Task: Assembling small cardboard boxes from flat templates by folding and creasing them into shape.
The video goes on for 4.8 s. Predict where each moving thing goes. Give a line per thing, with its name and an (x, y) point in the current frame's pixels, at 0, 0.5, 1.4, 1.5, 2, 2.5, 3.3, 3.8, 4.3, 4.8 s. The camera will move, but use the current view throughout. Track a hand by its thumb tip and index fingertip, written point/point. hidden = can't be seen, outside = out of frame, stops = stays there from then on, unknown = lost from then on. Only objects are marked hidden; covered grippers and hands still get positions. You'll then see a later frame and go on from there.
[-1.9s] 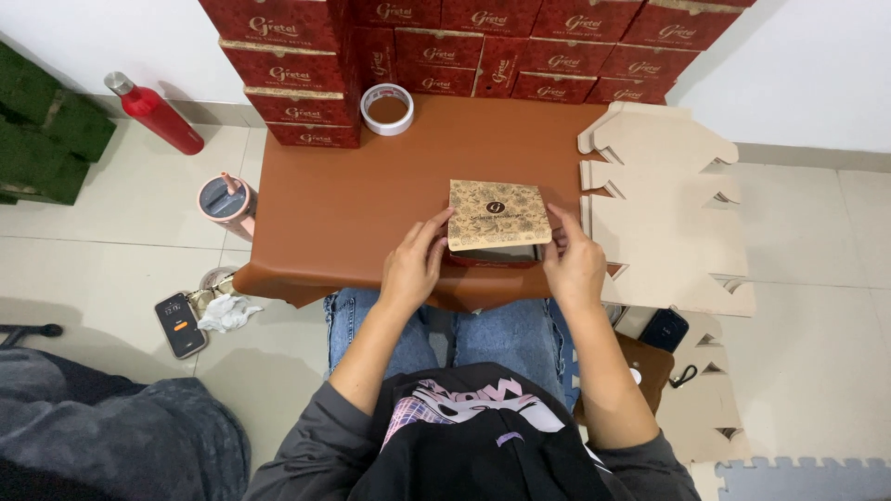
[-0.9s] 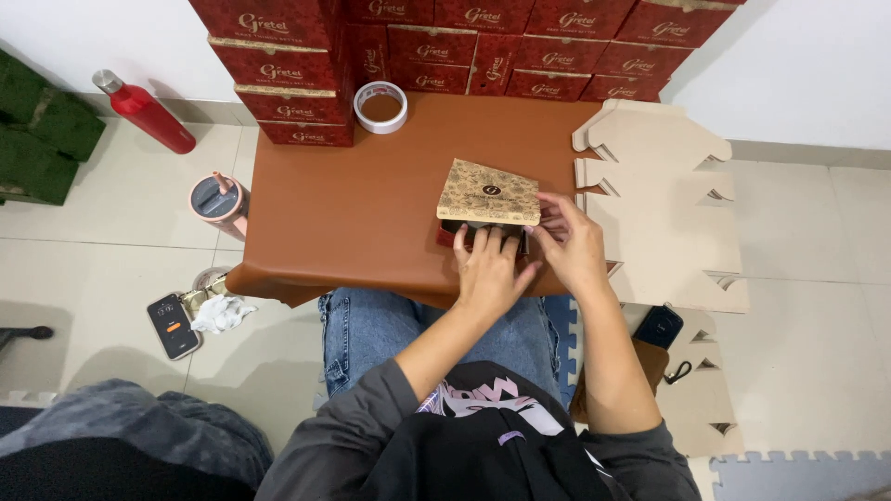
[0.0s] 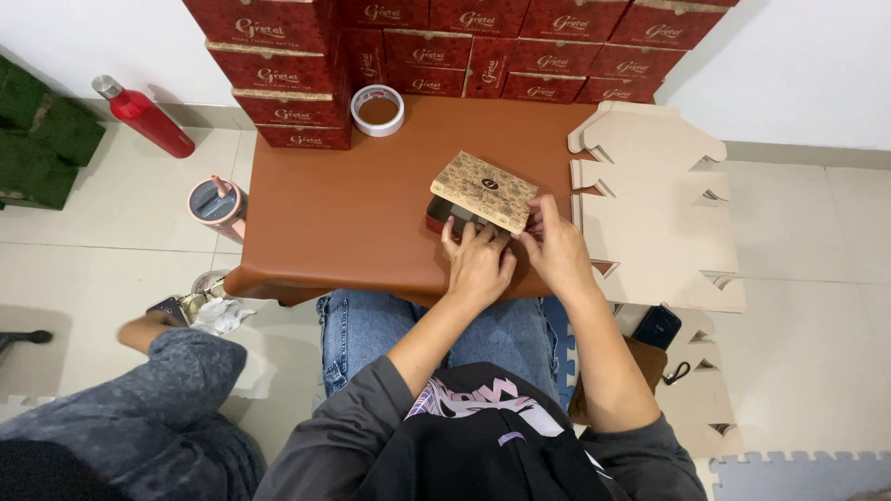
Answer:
left hand: (509, 253)/(508, 242) (435, 226)/(425, 197) (447, 153)/(441, 148) (441, 155)/(434, 154) (509, 247)/(502, 232) (510, 238)/(499, 241) (504, 237)/(497, 235) (499, 242)/(498, 230) (505, 242)/(501, 236) (487, 280)/(499, 266)
right hand: (521, 239)/(529, 207) (522, 238)/(531, 204) (554, 183)/(549, 173) (554, 186)/(547, 175) (545, 200)/(550, 187) (526, 219)/(533, 196) (522, 227)/(528, 200) (515, 227)/(527, 202) (514, 234)/(524, 209) (534, 239)/(538, 209)

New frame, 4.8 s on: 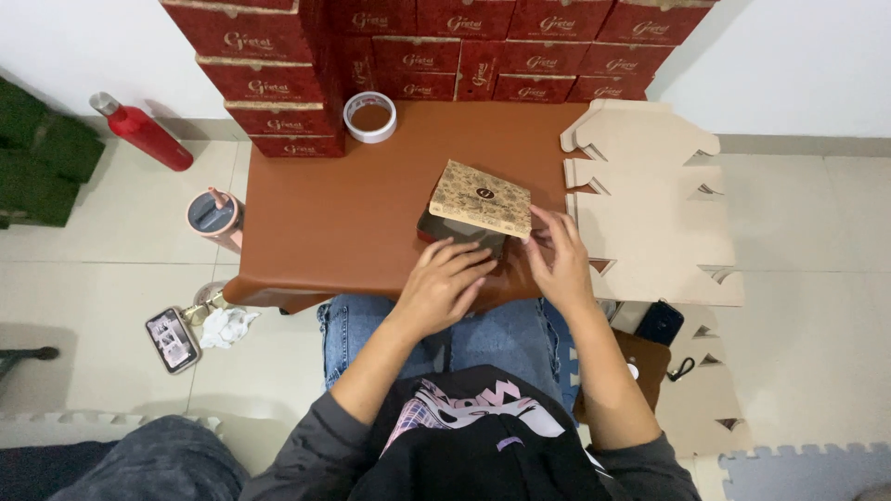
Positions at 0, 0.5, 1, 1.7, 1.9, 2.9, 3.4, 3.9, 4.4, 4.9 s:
red cardboard box with tan patterned lid: (476, 209) (481, 222) (491, 220) (506, 214) (505, 215) (504, 215) (501, 219) (496, 231) stops
left hand: (481, 281)/(493, 266) (430, 246)/(449, 195) (467, 261)/(439, 195) (466, 260)/(445, 202) (464, 261)/(451, 207) (465, 248)/(450, 198) (459, 166)/(451, 162) (448, 253)/(459, 222) (468, 271)/(468, 243) (464, 266)/(466, 254)
right hand: (527, 238)/(530, 208) (527, 234)/(532, 199) (537, 235)/(544, 209) (538, 238)/(539, 201) (544, 236)/(531, 206) (547, 232)/(549, 194) (559, 196)/(565, 170) (533, 260)/(532, 225) (532, 268)/(534, 246) (533, 266)/(528, 254)

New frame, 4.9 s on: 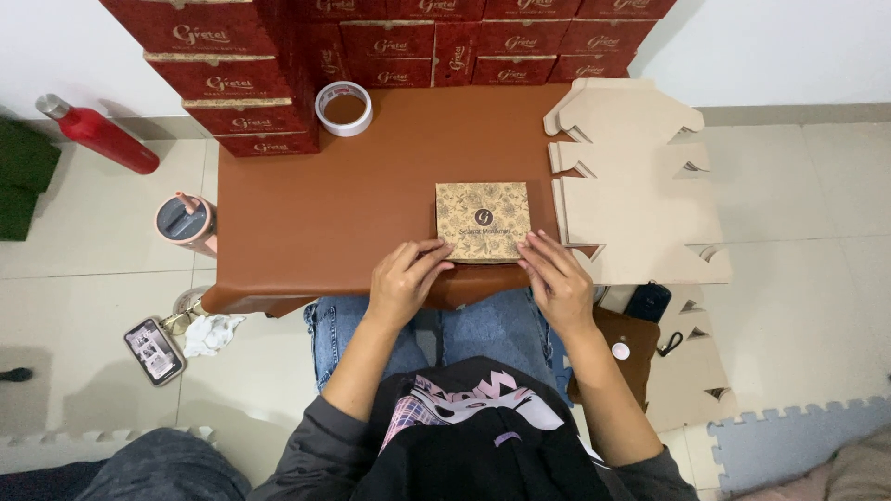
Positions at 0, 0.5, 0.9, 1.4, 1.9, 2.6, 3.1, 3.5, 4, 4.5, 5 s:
red cardboard box with tan patterned lid: (483, 223) (483, 226) (479, 220) (381, 42) outside outside outside outside hidden hidden hidden
flat die-cut cardboard box template: (636, 182) (636, 182) (636, 182) (636, 182) (636, 182) (636, 182) (638, 193) (643, 185) (635, 185) (526, 206) (434, 196)
left hand: (450, 263)/(451, 251) (445, 261)/(448, 258) (445, 262)/(419, 219) (284, 93)/(227, 16) outside (354, 219)/(346, 187) (443, 254)/(439, 219) (445, 254)/(440, 221) (443, 253)/(439, 221) (444, 296)/(439, 259) (383, 256)/(377, 243)
right hand: (520, 259)/(515, 247) (520, 266)/(513, 253) (514, 269)/(518, 244) (411, 116)/(412, 71) outside (448, 212)/(460, 164) (610, 289)/(606, 271) (630, 279)/(619, 265) (622, 276)/(623, 270) (468, 283)/(463, 280) (450, 247)/(446, 231)

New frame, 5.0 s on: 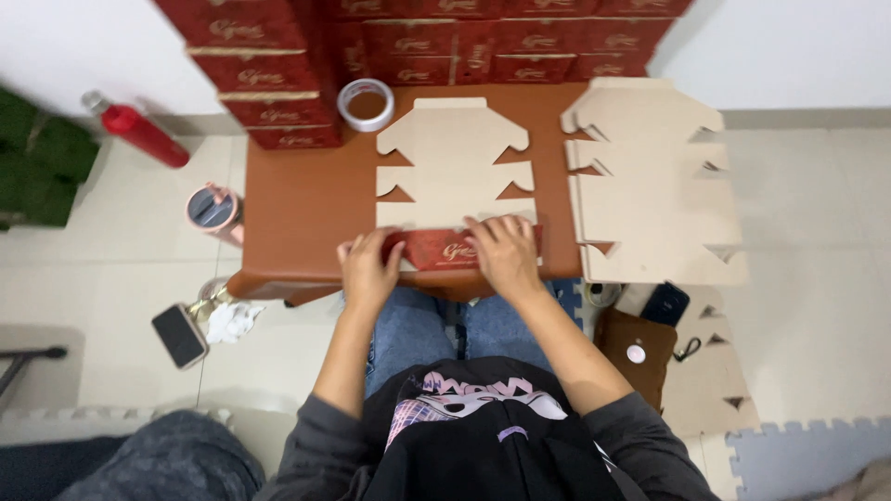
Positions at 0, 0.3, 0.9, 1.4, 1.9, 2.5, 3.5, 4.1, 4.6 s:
flat die-cut cardboard box template: (455, 188) (446, 185) (443, 182) (435, 209) (431, 208) (432, 208) (452, 219) (439, 212) (441, 211)
left hand: (403, 244)/(398, 232) (405, 248)/(403, 235) (411, 297)/(403, 233) (386, 254)/(374, 267) (387, 228)/(360, 217) (394, 217)/(369, 167) (401, 216)/(393, 204) (400, 215)/(390, 193) (390, 204)/(410, 144)
right hand: (469, 238)/(466, 221) (482, 266)/(485, 232) (458, 297)/(463, 229) (525, 259)/(517, 242) (474, 226)/(486, 192) (487, 213)/(505, 169) (514, 218)/(525, 205) (397, 244)/(415, 200) (479, 207)/(479, 164)

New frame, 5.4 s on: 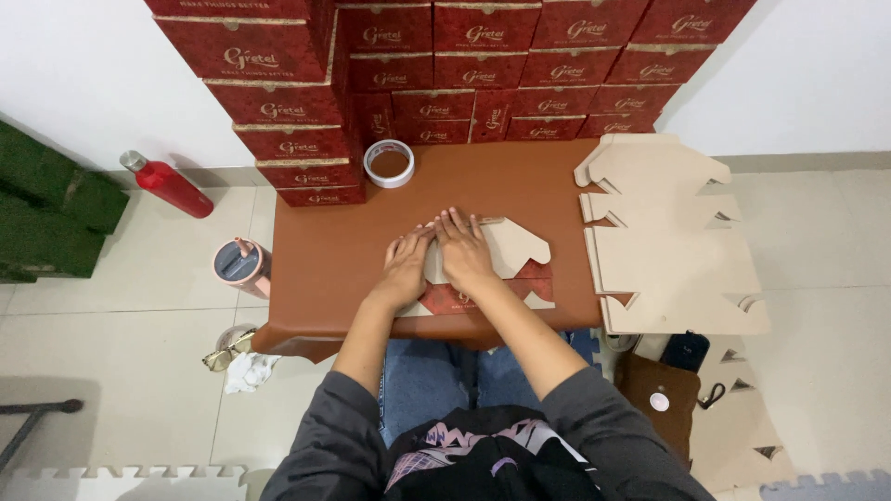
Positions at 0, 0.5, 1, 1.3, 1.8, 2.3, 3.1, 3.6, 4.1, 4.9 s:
flat die-cut cardboard box template: (480, 267) (475, 268) (470, 263) (470, 263) (469, 263) (471, 260) (472, 266) (446, 260) (453, 267) (456, 266)
left hand: (410, 272)/(436, 235) (413, 273)/(444, 237) (445, 255)/(441, 222) (446, 256)/(441, 222) (451, 260)/(397, 222) (470, 282)/(448, 244) (443, 213)/(441, 208) (365, 221)/(363, 216) (332, 289)/(309, 279) (466, 340)/(476, 304)
right hand: (452, 250)/(437, 221) (515, 259)/(536, 228) (480, 272)/(480, 245) (473, 254)/(487, 227) (471, 293)/(485, 254) (472, 296)/(485, 254) (474, 332)/(476, 299) (486, 324)/(483, 320) (571, 300)/(544, 289) (564, 331)/(544, 312)

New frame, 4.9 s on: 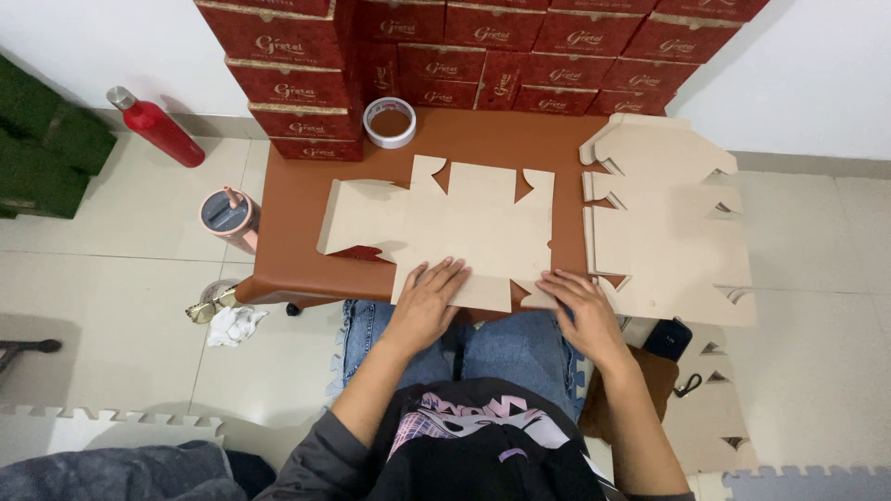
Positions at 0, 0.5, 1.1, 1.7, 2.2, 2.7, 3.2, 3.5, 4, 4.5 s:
left hand: (456, 308)/(469, 272) (462, 271)/(455, 239) (459, 262)/(462, 256) (403, 256)/(416, 235) (429, 308)/(413, 263) (419, 346)/(419, 269) (441, 307)/(420, 251) (417, 267)/(433, 278) (496, 267)/(493, 232) (497, 269)/(495, 232)
right hand: (555, 307)/(537, 286) (537, 289)/(533, 270) (483, 308)/(504, 271) (458, 306)/(473, 265) (452, 278)/(478, 255) (420, 309)/(424, 274) (524, 256)/(527, 238) (511, 308)/(513, 298) (498, 298)/(494, 280) (533, 168)/(544, 145)

